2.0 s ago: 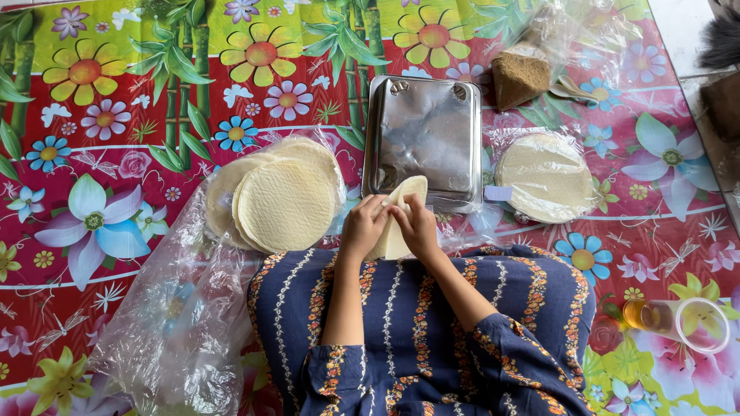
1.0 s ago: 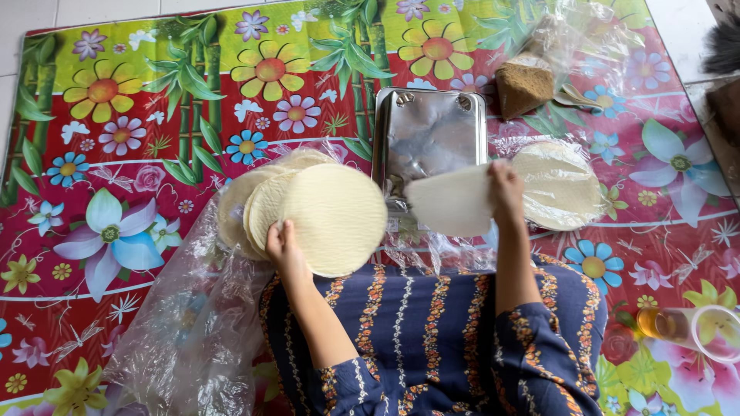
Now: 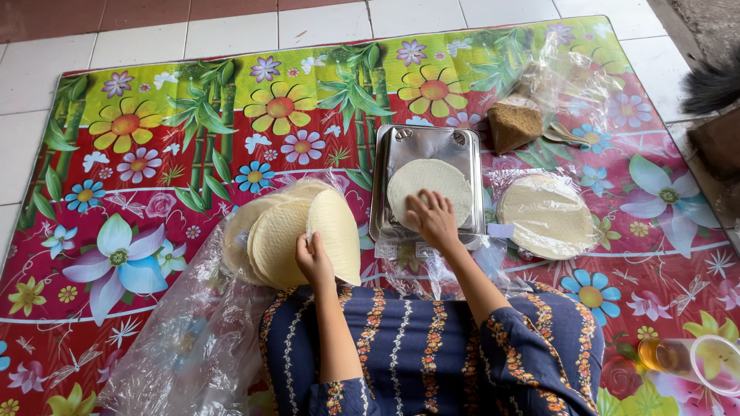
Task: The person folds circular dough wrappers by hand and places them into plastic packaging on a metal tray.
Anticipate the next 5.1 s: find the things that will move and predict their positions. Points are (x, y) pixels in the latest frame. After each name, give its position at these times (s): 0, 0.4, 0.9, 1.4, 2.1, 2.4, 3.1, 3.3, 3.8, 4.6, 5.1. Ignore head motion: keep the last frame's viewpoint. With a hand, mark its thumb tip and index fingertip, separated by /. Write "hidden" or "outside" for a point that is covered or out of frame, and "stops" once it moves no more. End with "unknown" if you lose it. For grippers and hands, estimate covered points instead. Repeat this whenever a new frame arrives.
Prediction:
rectangular metal tray: (428, 185) (426, 183) (417, 199) stops
thin bunch of round dough wrappers: (333, 236) (336, 235) (333, 237) (381, 246) (389, 243) (390, 246) stops
round pale dough wrapper: (429, 194) (419, 214) stops
left hand: (315, 233)/(317, 234) (319, 232)/(320, 233) (316, 236)/(317, 236) (372, 246)/(375, 250) (389, 251)/(391, 252) (394, 253)/(395, 254) (408, 263)/(400, 261) (405, 262)/(400, 261) (395, 254)/(391, 244) (397, 260)/(391, 244) (392, 260)/(391, 245)
right hand: (409, 210)/(409, 195) (450, 202)/(477, 186) (435, 230)/(464, 211) (402, 255)/(401, 236) (395, 260)/(395, 241) (403, 250)/(403, 244) (404, 254)/(409, 247) (403, 253)/(406, 247) (397, 256)/(403, 245) (405, 254)/(410, 251) (408, 251)/(410, 253)

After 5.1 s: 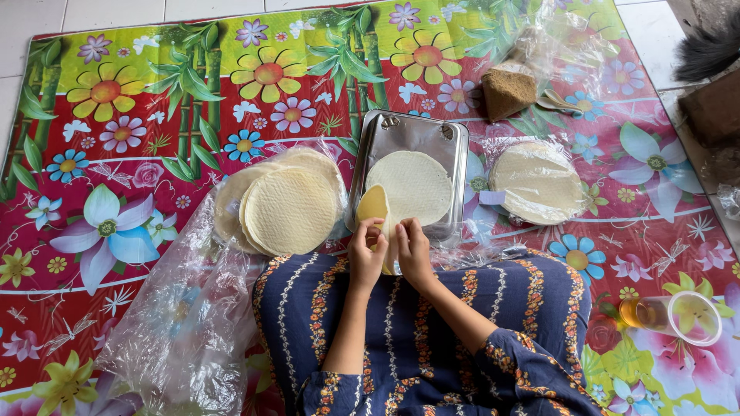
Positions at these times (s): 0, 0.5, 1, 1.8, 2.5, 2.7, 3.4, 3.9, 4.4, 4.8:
thin bunch of round dough wrappers: (376, 224) (375, 227) (374, 227) (381, 228) (347, 230) (326, 240) (305, 243) (332, 243) (349, 238) (349, 235)
round pale dough wrapper: hidden hidden hidden (400, 223) (408, 215) (409, 219) (426, 176) (411, 196) stops
left hand: (383, 235)/(382, 220) (374, 229)/(371, 224) (389, 235)/(383, 233) (358, 230)/(355, 225) (299, 235)/(302, 233) (269, 246)/(273, 241) (282, 247)/(283, 244) (329, 241)/(326, 235) (349, 232)/(352, 236) (353, 230)/(356, 236)
right hand: (400, 226)/(401, 228) (393, 230)/(395, 231) (397, 225)/(401, 225) (403, 208)/(405, 212) (434, 194)/(430, 200) (449, 188)/(444, 193) (400, 184)/(399, 178) (379, 221)/(378, 210) (358, 238)/(357, 232) (360, 238)/(359, 234)

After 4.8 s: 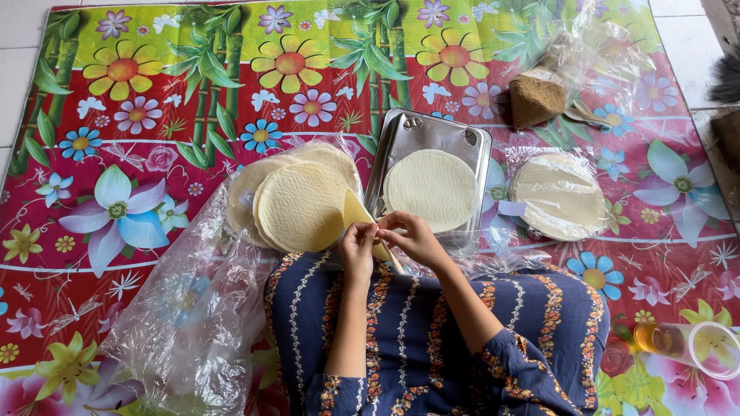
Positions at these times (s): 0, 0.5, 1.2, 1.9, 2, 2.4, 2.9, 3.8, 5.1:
thin bunch of round dough wrappers: (368, 229) (369, 227) (368, 230) (394, 220) (391, 224) (394, 223) (392, 223) (392, 224) (385, 224)
left hand: (372, 224)/(374, 230) (376, 226)/(378, 229) (350, 224)/(357, 214) (390, 231)/(386, 216) (386, 228)/(379, 219) (382, 227)/(385, 225) (384, 228)/(386, 227) (387, 229)/(381, 224) (371, 225)/(367, 224)
right hand: (381, 233)/(379, 229) (384, 228)/(381, 228) (393, 214)/(390, 202) (393, 220)/(392, 219) (390, 223)/(387, 222) (391, 221)/(391, 224) (390, 223)/(391, 227) (386, 232)/(386, 230) (403, 214)/(402, 210)

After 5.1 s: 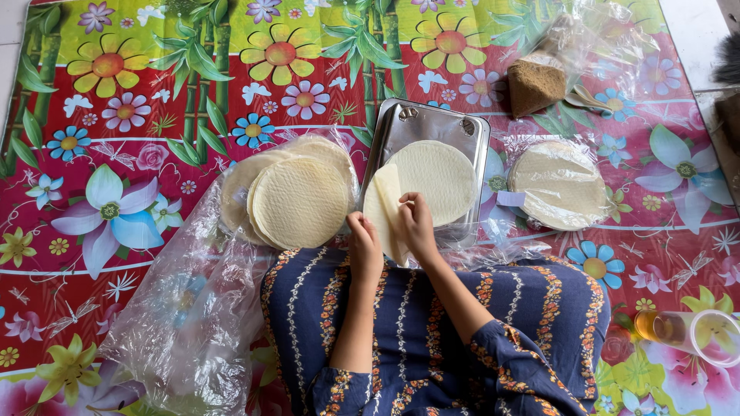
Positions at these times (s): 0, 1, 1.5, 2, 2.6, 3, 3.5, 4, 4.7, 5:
thin bunch of round dough wrappers: (383, 216) (356, 230) (327, 230) (354, 207) (359, 215) (356, 210) (359, 214) (360, 219) (367, 220) (373, 222)
round pale dough wrapper: (395, 208) (425, 196) (423, 190) stops
round pale dough wrapper: hidden hidden hidden hidden hidden hidden (378, 211) (369, 229) (381, 224) (390, 219)
left hand: (368, 218)/(364, 216) (316, 228)/(321, 232) (316, 223)/(309, 213) (356, 220)/(355, 210) (355, 220)/(359, 219) (366, 222)/(365, 224) (353, 221)/(353, 224) (353, 220)/(350, 221) (367, 215)/(364, 220) (354, 216)/(357, 228)
right hand: (401, 205)/(400, 201) (445, 172)/(456, 175) (454, 177)/(466, 162) (363, 230)/(362, 217) (367, 230)/(363, 219) (375, 223)/(378, 221) (398, 202)/(398, 205) (367, 231)/(367, 226) (385, 212)/(383, 213) (388, 206)/(387, 206)

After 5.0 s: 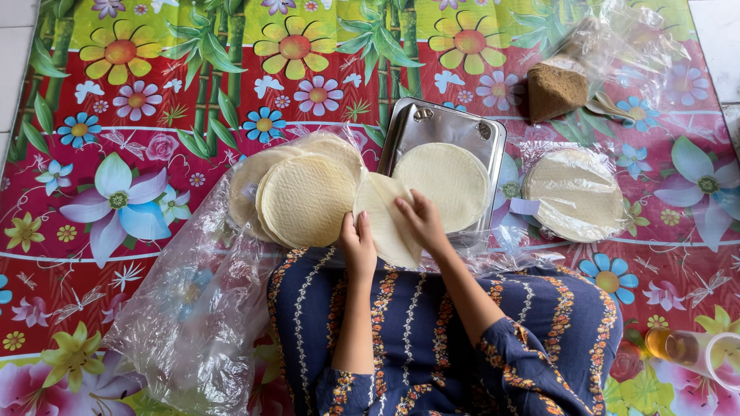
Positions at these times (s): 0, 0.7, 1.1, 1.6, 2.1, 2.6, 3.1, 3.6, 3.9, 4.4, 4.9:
thin bunch of round dough wrappers: (382, 220) (351, 237) (355, 217) (364, 206) (364, 207) (365, 211) (368, 211) (374, 210) (371, 213) (383, 219) (388, 218)
round pale dough wrapper: (400, 217) (440, 187) (440, 179) stops
round pale dough wrapper: hidden hidden hidden hidden hidden hidden hidden (394, 221) (385, 224) (401, 218) (421, 213)
left hand: (363, 213)/(365, 225) (316, 217)/(315, 218) (342, 216)/(340, 207) (370, 214)/(366, 213) (375, 215)/(370, 215) (377, 220)/(372, 219) (380, 226)/(376, 211) (376, 220)/(372, 223) (376, 218)/(367, 212) (360, 209)/(363, 222) (351, 209)/(357, 217)
right hand: (398, 204)/(397, 204) (461, 172)/(471, 176) (454, 176)/(477, 158) (377, 225)/(376, 216) (380, 222)/(376, 222) (382, 219)/(385, 211) (387, 215)/(387, 209) (403, 200)/(400, 204) (383, 213)/(386, 215) (412, 193)/(415, 200) (443, 177)/(447, 183)

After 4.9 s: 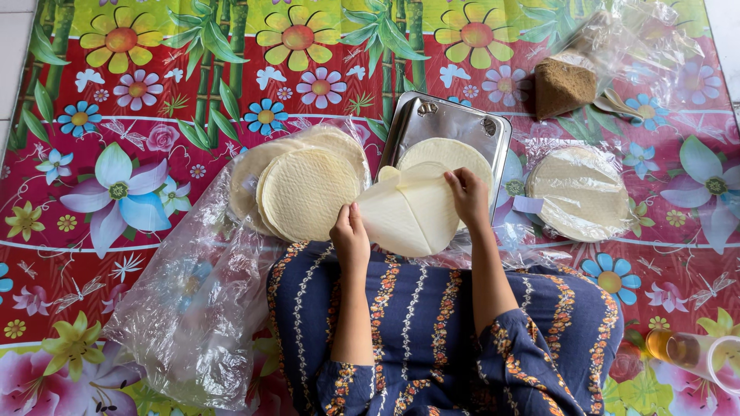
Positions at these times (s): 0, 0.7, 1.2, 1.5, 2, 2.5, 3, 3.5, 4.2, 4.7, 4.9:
thin bunch of round dough wrappers: (391, 215) (372, 219) (340, 233) (335, 229) (352, 214) (441, 191) (440, 191) (446, 192) stops
round pale dough wrapper: (424, 210) (443, 198) (439, 184) (438, 185) (444, 183) hidden hidden hidden hidden hidden hidden
thin bunch of round dough wrappers: (310, 195) (310, 195) (310, 195) (310, 195) (310, 195) (310, 195) (310, 195) (311, 200) (347, 202) (361, 209) (360, 211)
left hand: (354, 205)/(360, 213) (325, 207)/(336, 215) (297, 216)/(304, 211) (307, 215)/(309, 206) (354, 208)/(343, 198) (333, 214)/(330, 205) (306, 215)/(297, 210) (289, 206)/(255, 201) (334, 209)/(334, 211) (376, 221)/(375, 221) (378, 220)/(375, 218)
right hand: (448, 174)/(452, 181) (465, 165)/(473, 170) (480, 162)/(487, 166) (472, 164)/(478, 166) (372, 236)/(369, 206) (476, 181)/(479, 185) (475, 183)/(480, 186) (460, 196)/(470, 183) (403, 208)/(401, 198) (382, 228)/(380, 212) (385, 224)/(382, 212)

